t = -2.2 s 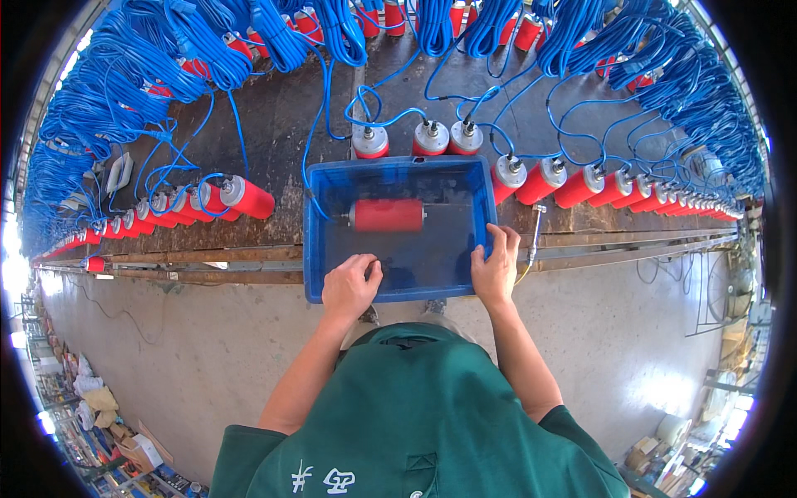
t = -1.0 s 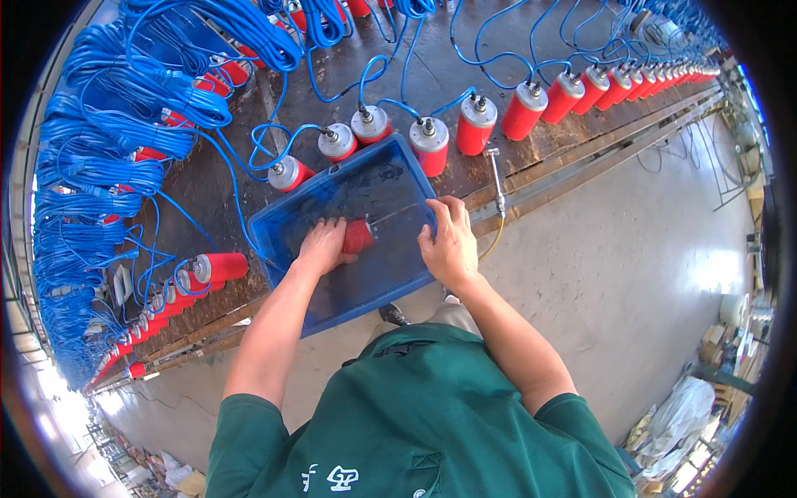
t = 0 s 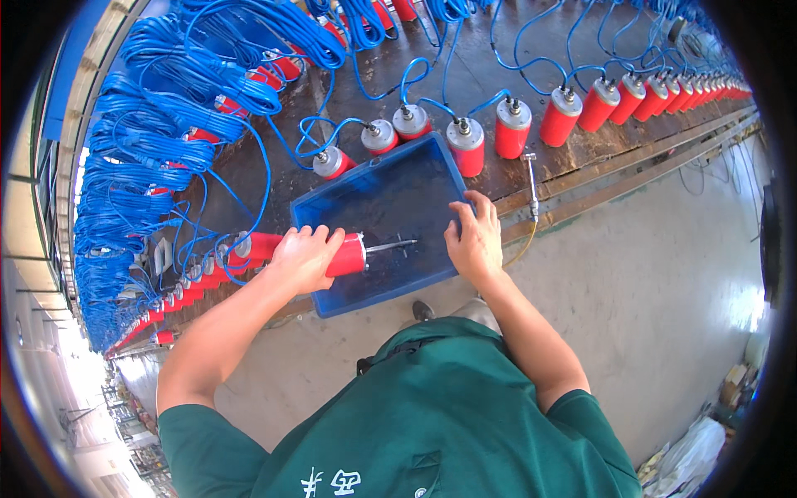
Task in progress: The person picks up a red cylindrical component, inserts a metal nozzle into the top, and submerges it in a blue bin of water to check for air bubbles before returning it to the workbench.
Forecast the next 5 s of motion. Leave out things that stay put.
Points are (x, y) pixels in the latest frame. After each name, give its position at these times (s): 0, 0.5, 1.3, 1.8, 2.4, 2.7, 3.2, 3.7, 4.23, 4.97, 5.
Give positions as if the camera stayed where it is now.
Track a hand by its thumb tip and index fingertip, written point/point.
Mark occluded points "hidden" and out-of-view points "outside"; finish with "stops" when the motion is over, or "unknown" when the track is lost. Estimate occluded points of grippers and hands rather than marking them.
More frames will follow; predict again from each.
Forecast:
red cylindrical motor with blue cable: (326, 256) (307, 281) (310, 289) (310, 291) (309, 292) (311, 290) (315, 289) (315, 289) (313, 289) (302, 283) (302, 282)
thin metal nozzle: (391, 245) (367, 262) (365, 268) (356, 274) (366, 269) (364, 273) (360, 277) (366, 276) (370, 270) (357, 265) (355, 266)
left hand: (325, 278)/(336, 229) (322, 298)/(318, 253) (324, 301)/(320, 256) (326, 301)/(323, 256) (326, 302)/(322, 256) (328, 300)/(326, 254) (331, 297)/(332, 254) (331, 296)/(333, 255) (330, 296)/(333, 254) (303, 281)/(279, 272) (294, 282)/(286, 278)
right hand: (454, 221)/(455, 201) (376, 268)/(393, 263) (382, 268)/(376, 245) (371, 261)/(369, 260) (379, 277)/(380, 258) (375, 274)/(367, 257) (365, 277)/(378, 270) (368, 280)/(382, 270) (377, 272)/(385, 256) (341, 283)/(352, 259) (341, 285)/(350, 257)

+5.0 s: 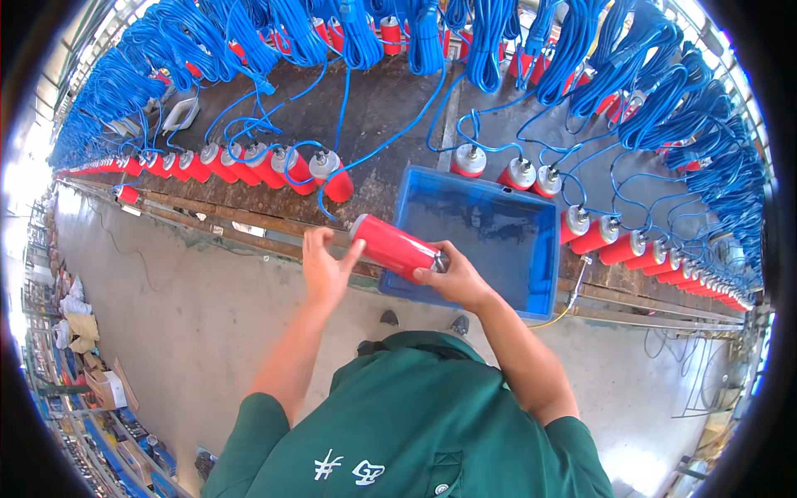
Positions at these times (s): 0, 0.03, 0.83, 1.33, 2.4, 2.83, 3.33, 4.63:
red cylindrical motor with blue cable: (396, 248) (394, 247) (363, 179) (374, 181) stops
thin metal nozzle: (441, 261) (439, 261) (496, 286) (527, 324) hidden hidden hidden hidden
blue plastic bin: (476, 240) (476, 240) (476, 240) (476, 240) (476, 240) (470, 245) (472, 245) (520, 293)
metal air chuck with yellow hose: (579, 281) (579, 281) (579, 281) (579, 281) (575, 280) (577, 284) (550, 274) (593, 320)
left hand: (376, 243)/(354, 218) (364, 239)/(348, 227) (377, 179)/(356, 147) (388, 182)/(376, 152) (371, 230)/(355, 210) (373, 241)/(364, 211) (376, 245)/(373, 207) (454, 295)/(448, 259)
right hand: (416, 268)/(426, 250) (414, 269)/(426, 248) (475, 279)/(495, 248) (509, 309)/(523, 294) (567, 288)/(575, 293) (561, 290)/(560, 287) (529, 285)/(535, 284) (575, 331)/(573, 332)

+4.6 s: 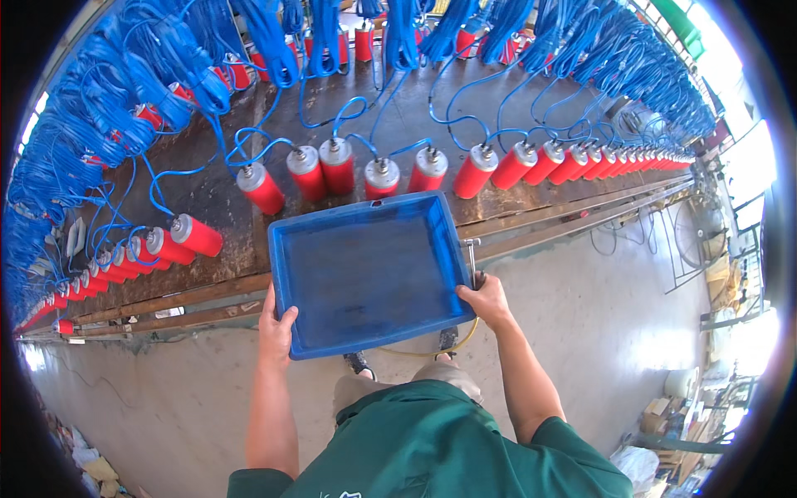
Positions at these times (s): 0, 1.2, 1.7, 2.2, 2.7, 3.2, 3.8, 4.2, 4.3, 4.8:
blue plastic bin: (370, 274) (519, 232) (521, 224) (517, 199) (515, 194) stops
metal air chuck with yellow hose: (473, 264) (577, 225) (580, 221) (571, 197) (569, 194) (567, 200) (552, 200) (552, 204) (552, 203) hidden
left hand: (296, 305)/(281, 274) (457, 264)/(439, 233) (459, 252)/(441, 224) (453, 221)/(437, 194) (455, 214)/(437, 188) (445, 219)/(420, 198) (402, 317)/(383, 318) (392, 314)/(378, 314) (386, 300)/(371, 299) (265, 198)/(220, 199)
right hand: (460, 285)/(462, 286) (567, 234)/(571, 240) (570, 226)/(574, 235) (563, 200)/(569, 211) (562, 195)/(569, 207) (574, 198)/(568, 206) (555, 203)/(558, 200) (557, 206)/(562, 195) (559, 210)/(565, 200) (582, 267)/(586, 268)

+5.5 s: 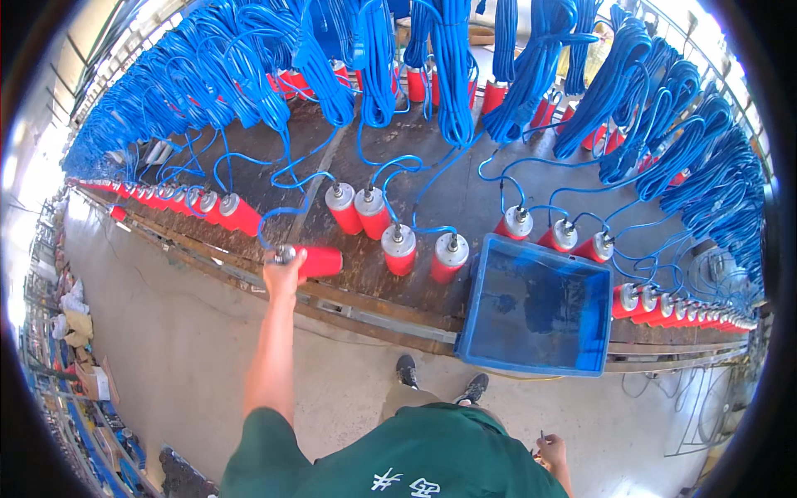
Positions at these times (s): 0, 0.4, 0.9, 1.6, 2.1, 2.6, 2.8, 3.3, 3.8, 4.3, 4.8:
red cylindrical motor with blue cable: (309, 260) (375, 336) (465, 320) (463, 316) stops
thin metal nozzle: (542, 441) (551, 420) (546, 380) (527, 324) (514, 332) (514, 326) (514, 324) (512, 327) (508, 325) (516, 324) (518, 323)
left hand: (304, 246)/(288, 245) (327, 327)/(330, 317) (421, 292)/(422, 293) (418, 281)/(426, 283) (413, 280)/(425, 281) (413, 281)/(423, 282) (414, 280)/(424, 282) (417, 282)/(427, 284) (421, 285)/(431, 284) stops
right hand: (540, 438)/(542, 438) (556, 422)/(557, 418) (558, 385)/(551, 376) (536, 329)/(536, 314) (524, 336)/(522, 321) (526, 326)/(525, 311) (526, 326)/(522, 320) (538, 308)/(518, 313) (524, 316)/(523, 310) (532, 314)/(531, 316) (526, 328)/(527, 319)

